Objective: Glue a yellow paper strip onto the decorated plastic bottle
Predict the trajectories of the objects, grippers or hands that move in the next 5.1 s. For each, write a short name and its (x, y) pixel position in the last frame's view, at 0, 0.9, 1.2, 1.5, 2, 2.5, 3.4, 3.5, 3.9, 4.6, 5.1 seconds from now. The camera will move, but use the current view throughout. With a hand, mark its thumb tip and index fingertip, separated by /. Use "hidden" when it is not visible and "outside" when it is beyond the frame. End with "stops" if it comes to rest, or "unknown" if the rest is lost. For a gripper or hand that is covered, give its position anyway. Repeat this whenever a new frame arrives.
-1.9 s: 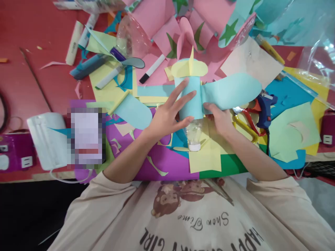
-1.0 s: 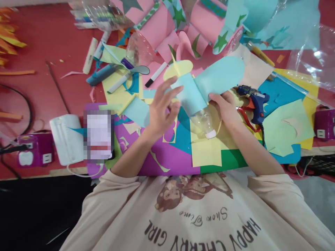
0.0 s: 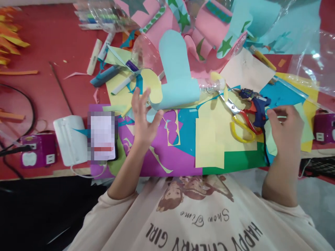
light blue paper wing with yellow strip: (131, 110) (148, 116) (148, 123) (170, 136) (195, 126) (196, 125) (196, 126) (196, 126) (196, 126) (193, 116) (193, 116)
blue hot glue gun: (259, 104) (277, 98) (292, 109) (264, 121) (243, 126) (227, 132) (219, 133) (219, 133) (224, 131) (215, 128) (191, 127)
left hand: (163, 113)/(150, 91) (137, 111)/(136, 104) (136, 110)/(136, 110) (164, 126)/(168, 118) (195, 116)/(196, 115) (190, 117)/(196, 113) (181, 120)/(196, 114) (182, 119)/(196, 114) (188, 118)/(195, 114) (200, 142)/(203, 138) (198, 132)/(201, 131)
right hand: (267, 113)/(269, 112) (277, 110)/(278, 111) (286, 122)/(274, 120) (260, 129)/(250, 129) (232, 134)/(229, 136) (215, 139)/(215, 142) (209, 139)/(211, 145) (208, 139)/(211, 145) (213, 136)/(215, 144) (213, 133)/(209, 141) (265, 95)/(260, 99)

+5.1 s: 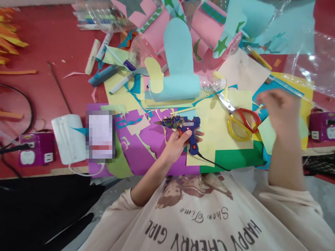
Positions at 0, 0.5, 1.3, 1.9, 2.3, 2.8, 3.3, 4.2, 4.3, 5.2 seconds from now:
light blue paper wing with yellow strip: (187, 115) (187, 115) (187, 115) (187, 115) (187, 115) (187, 115) (187, 115) (187, 115) (187, 115) (183, 124)
blue hot glue gun: (186, 125) (184, 125) (187, 125) (188, 126) (191, 128) (193, 129) (193, 128) (208, 129) (212, 131) (231, 123)
translucent hot glue stick: (288, 86) (278, 82) (223, 128) (214, 129) (217, 130) (218, 132) (222, 132) (246, 138) (252, 143) (270, 140)
left hand: (194, 130)/(198, 130) (190, 128)/(190, 130) (191, 129)/(193, 134) (192, 130)/(194, 135) (197, 135)/(199, 139) (200, 137)/(202, 144) (200, 135)/(200, 143) (207, 132)/(204, 142) (213, 134)/(206, 145) (171, 116)/(169, 112)
right hand: (259, 94)/(255, 99) (275, 87)/(281, 85) (222, 131)/(217, 130) (216, 131)/(211, 131) (215, 131)/(211, 133) (214, 133)/(213, 137) (218, 134)/(220, 135) (209, 143)/(203, 142) (209, 138)/(202, 138) (226, 131)/(221, 132)

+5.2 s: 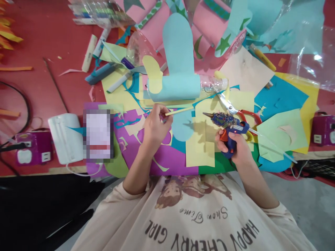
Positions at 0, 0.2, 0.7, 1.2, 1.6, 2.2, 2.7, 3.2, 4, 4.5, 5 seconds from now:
light blue paper wing with yellow strip: (182, 125) (187, 124) (187, 126) (187, 126) (187, 126) (188, 125) (191, 119) (189, 133) (188, 131) stops
blue hot glue gun: (232, 125) (230, 126) (225, 129) (238, 129) (240, 130) (243, 131) (243, 131) (245, 130) (224, 136) (219, 135) (220, 134)
translucent hot glue stick: (272, 146) (271, 145) (268, 145) (283, 146) (284, 147) (287, 149) (287, 149) (286, 147) (267, 146) (263, 147) (263, 147)
left hand: (171, 117)/(168, 112) (179, 118)/(175, 112) (198, 120)/(195, 119) (149, 108)/(151, 114) (147, 117)/(148, 108) (172, 119)/(171, 118) (177, 118)/(175, 112) (190, 118)/(186, 111) (183, 119)/(190, 117) stops
right hand: (227, 134)/(221, 134) (227, 134)/(221, 136) (224, 137)/(216, 140) (228, 136)/(225, 135) (228, 135)/(224, 136) (228, 136)/(227, 136) (230, 136)/(228, 137) (231, 136)/(228, 136) (208, 140)/(208, 143) (205, 138)/(208, 145) (204, 138)/(209, 144)

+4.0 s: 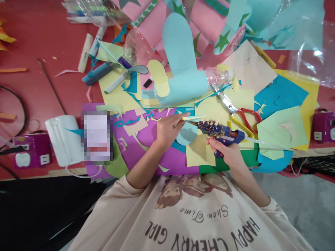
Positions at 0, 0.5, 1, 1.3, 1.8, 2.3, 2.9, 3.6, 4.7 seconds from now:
blue hot glue gun: (224, 135) (220, 134) (220, 133) (221, 132) (222, 132) (223, 131) (226, 130) (229, 130) (231, 129)
translucent hot glue stick: (268, 144) (264, 145) (264, 145) (265, 145) (266, 145) (267, 145) (269, 145) (271, 147) (274, 148)
right hand: (208, 139)/(209, 142) (205, 138)/(208, 145) (204, 137)/(209, 143) (206, 136)/(211, 142) (207, 136)/(211, 142) (208, 135)/(213, 142) (211, 134)/(214, 141) (213, 133)/(216, 140) (216, 133)/(219, 140)

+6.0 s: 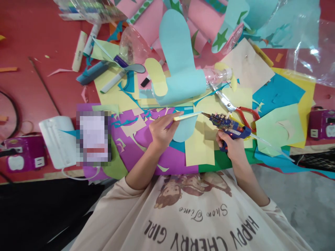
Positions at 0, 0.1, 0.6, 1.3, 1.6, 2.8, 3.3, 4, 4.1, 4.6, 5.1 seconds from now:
plastic bottle decorated with blue and yellow paper: (186, 84) (186, 84) (186, 84) (186, 84) (186, 84) (186, 84) (186, 84) (192, 106) (194, 107) (193, 110) (191, 118)
light blue paper wing with yellow strip: (184, 128) (184, 127) (184, 126) (186, 124) (192, 129) (214, 140) (228, 138) (232, 138) (232, 137) (226, 143) (229, 141)
blue hot glue gun: (231, 128) (232, 127) (233, 127) (282, 103) (270, 110) stops
translucent hot glue stick: (273, 147) (273, 147) (274, 147) (318, 129) (303, 132) stops
left hand: (178, 116)/(183, 114) (178, 116)/(183, 114) (176, 116)/(182, 113) (177, 113)/(177, 116) (185, 115)/(183, 121) (184, 114)/(177, 113) (154, 87)/(147, 75) (188, 137)/(185, 128) (193, 140)/(191, 129) (199, 145)/(199, 128) (184, 138)/(193, 131)
right hand: (217, 132)/(220, 138) (218, 132)/(220, 137) (218, 131)/(220, 136) (287, 108)/(273, 114) (274, 112)/(270, 120) (216, 128)/(216, 125) (226, 128)/(226, 126) (226, 125)/(228, 128) (225, 124)/(227, 127) (218, 129)/(220, 133) (224, 127)/(226, 130)

